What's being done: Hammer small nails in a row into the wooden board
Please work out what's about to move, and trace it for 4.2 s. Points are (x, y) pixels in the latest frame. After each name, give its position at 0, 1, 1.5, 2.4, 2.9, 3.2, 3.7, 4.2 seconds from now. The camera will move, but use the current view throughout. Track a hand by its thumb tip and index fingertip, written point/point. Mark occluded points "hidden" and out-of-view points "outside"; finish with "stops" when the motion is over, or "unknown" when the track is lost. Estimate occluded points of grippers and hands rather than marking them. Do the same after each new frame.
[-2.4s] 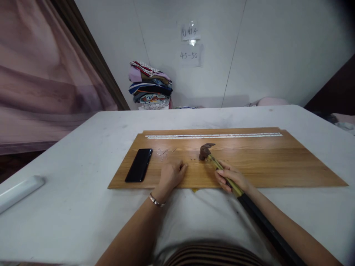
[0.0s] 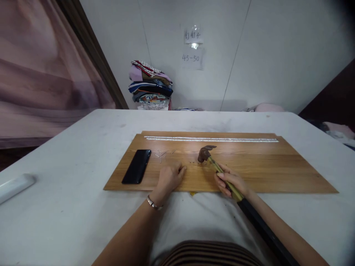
claw hammer with yellow and black handle: (236, 194) (239, 189) (241, 185) (243, 186) (242, 185) (240, 184) (222, 160) (172, 177)
left hand: (184, 168)/(180, 172) (184, 168)/(180, 174) (184, 168)/(180, 175) (183, 168)/(180, 175) (183, 168)/(179, 173) (183, 166)/(180, 172) (212, 130)/(216, 145) (196, 149)/(192, 158)
right hand: (218, 174)/(209, 165) (219, 171)/(209, 163) (220, 169)/(209, 160) (221, 169)/(209, 161) (221, 168)/(211, 161) (220, 169)/(209, 161) (210, 142)/(202, 137) (232, 166)/(224, 159)

